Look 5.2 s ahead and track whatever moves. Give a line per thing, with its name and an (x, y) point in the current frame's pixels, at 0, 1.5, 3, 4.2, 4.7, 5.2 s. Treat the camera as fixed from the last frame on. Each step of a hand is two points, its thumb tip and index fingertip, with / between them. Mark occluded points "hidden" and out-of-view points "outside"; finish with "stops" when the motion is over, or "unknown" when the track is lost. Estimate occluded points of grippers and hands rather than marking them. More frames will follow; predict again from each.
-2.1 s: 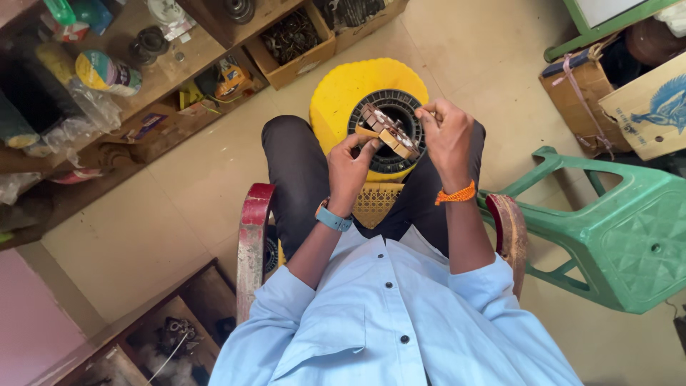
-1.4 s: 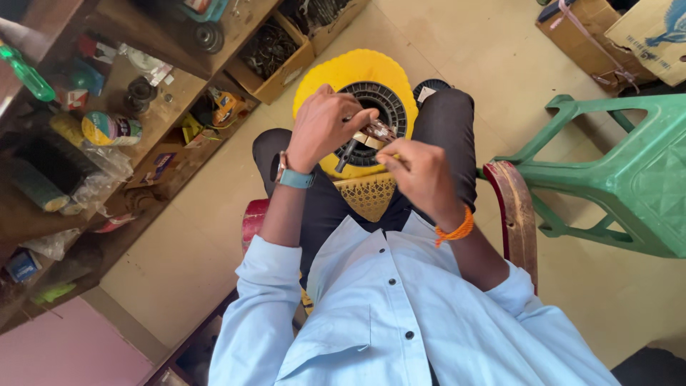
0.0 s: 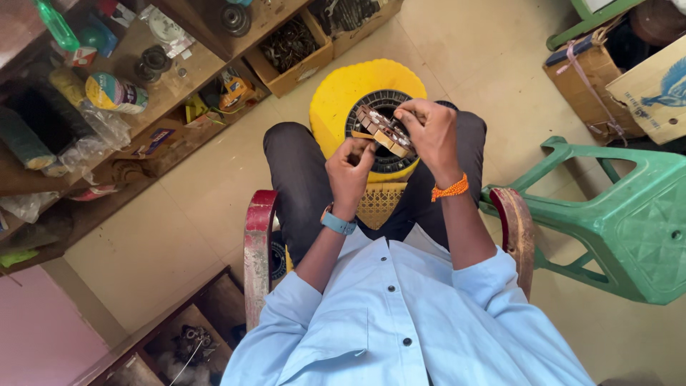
left hand: (371, 145)/(370, 147) (384, 123)/(388, 127) (357, 166)/(378, 156) (387, 154)/(382, 141) (381, 140)/(389, 117) (387, 129)/(379, 111)
right hand: (400, 111)/(401, 109) (426, 125)/(424, 126) (381, 181)/(380, 174) (426, 131)/(432, 133) (438, 126)/(442, 131) (420, 122)/(426, 124)

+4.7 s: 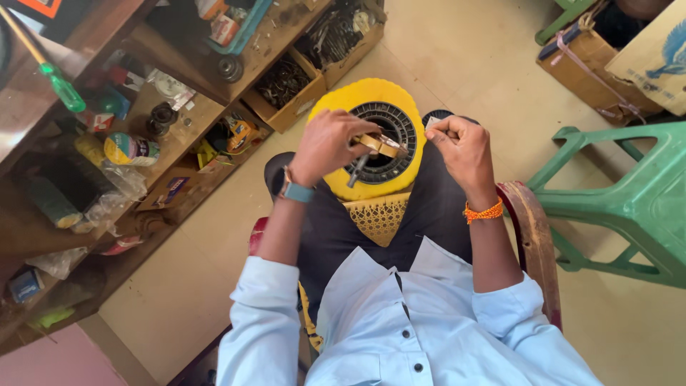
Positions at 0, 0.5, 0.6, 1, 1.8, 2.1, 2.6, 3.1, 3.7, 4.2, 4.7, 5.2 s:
left hand: (374, 154)/(378, 130) (377, 141)/(366, 125) (380, 145)/(365, 127) (383, 150)/(364, 132) (364, 166)/(361, 150) (353, 157)/(355, 149) (361, 157)/(353, 147) (365, 177)/(375, 169) (393, 171)/(387, 161) (381, 148)/(377, 147) (385, 144)/(381, 145) (386, 148)/(383, 155)
right hand: (429, 131)/(433, 135) (408, 129)/(415, 130) (403, 136)/(408, 135) (400, 142)/(396, 138) (397, 161)/(390, 154) (395, 160)/(389, 152) (396, 161)/(390, 153) (397, 166)/(391, 159) (398, 183)/(394, 178) (379, 118)/(378, 114) (388, 110)/(383, 107) (376, 96)/(374, 91)

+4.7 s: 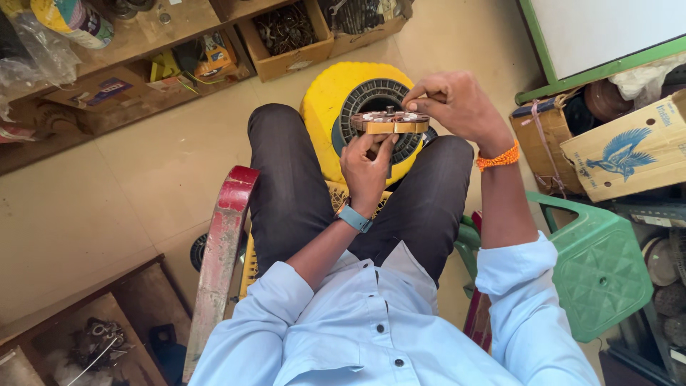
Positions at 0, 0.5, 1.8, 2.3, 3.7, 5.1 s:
left hand: (395, 137)/(390, 136) (392, 141)/(385, 147) (398, 106)/(398, 123) (364, 151)/(376, 143) (397, 113)/(396, 111) (361, 120)/(359, 119)
right hand: (414, 106)/(409, 100) (401, 86)/(400, 81) (422, 150)/(423, 144) (397, 172)/(392, 168) (427, 90)/(431, 87) (402, 165)/(394, 151)

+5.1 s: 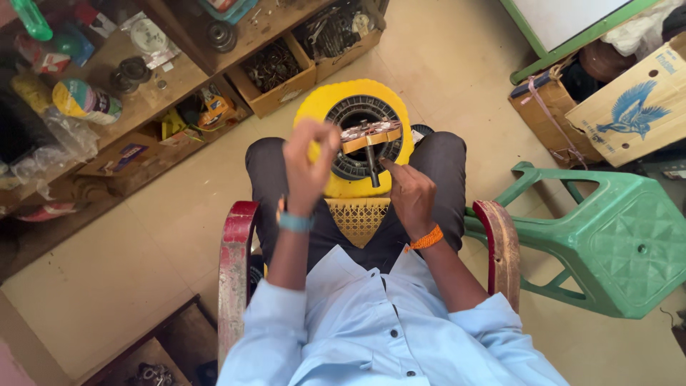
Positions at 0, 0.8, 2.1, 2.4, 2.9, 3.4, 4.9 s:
left hand: (340, 137)/(338, 136) (380, 149)/(378, 150) (371, 116)/(375, 128) (348, 104)/(355, 108) (379, 127)/(382, 117) (379, 127)/(380, 120) (322, 102)/(320, 100)
right hand: (394, 170)/(382, 158) (375, 114)/(379, 109) (397, 147)/(400, 142) (390, 161)/(390, 158) (394, 160)/(394, 169) (384, 165)/(385, 170) (387, 161)/(386, 156)

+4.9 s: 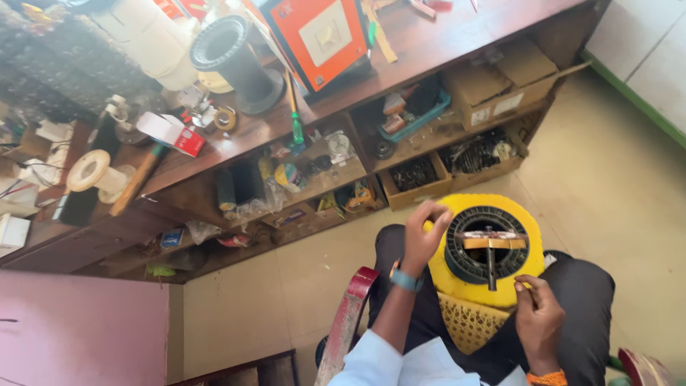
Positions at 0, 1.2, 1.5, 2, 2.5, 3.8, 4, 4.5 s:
fan motor stator with copper windings and shaft: (490, 240) (497, 247) (502, 250) (502, 252) (498, 248) (474, 241) (482, 242) (498, 246)
left hand: (460, 210)/(458, 208) (499, 268)/(495, 271) (499, 265)/(491, 268) (511, 257)/(505, 239) (489, 224)/(497, 241) (478, 216)/(479, 231) (486, 219)/(487, 232) (494, 224)/(500, 227)
right hand: (517, 279)/(517, 274) (505, 221)/(514, 220) (505, 219)/(510, 216) (528, 205)/(535, 202) (538, 258)/(543, 258) (507, 285)/(503, 276) (506, 290)/(503, 284) (520, 293)/(506, 273)

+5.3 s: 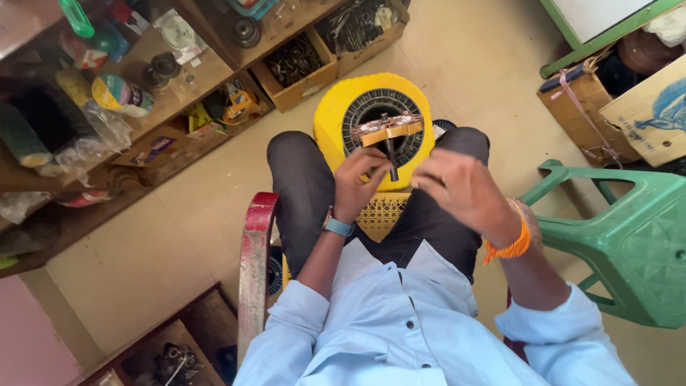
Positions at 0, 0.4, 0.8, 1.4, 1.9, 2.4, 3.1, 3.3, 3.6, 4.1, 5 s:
left hand: (388, 165)/(385, 161) (385, 141)/(381, 143) (389, 141)/(381, 140) (400, 143)/(391, 117) (378, 150)/(389, 120) (368, 164)/(382, 152) (395, 143)/(390, 144) (393, 136)/(387, 136) (396, 145)/(390, 145) (387, 107)/(392, 118) (392, 162)/(390, 157)
right hand: (415, 180)/(416, 175) (394, 83)/(399, 83) (399, 89)/(404, 88) (446, 87)/(452, 87) (410, 169)/(410, 165) (405, 175)/(402, 176) (399, 94)/(404, 92) (400, 95)/(401, 90) (410, 97)/(415, 93) (425, 129)/(425, 125) (417, 162)/(424, 160)

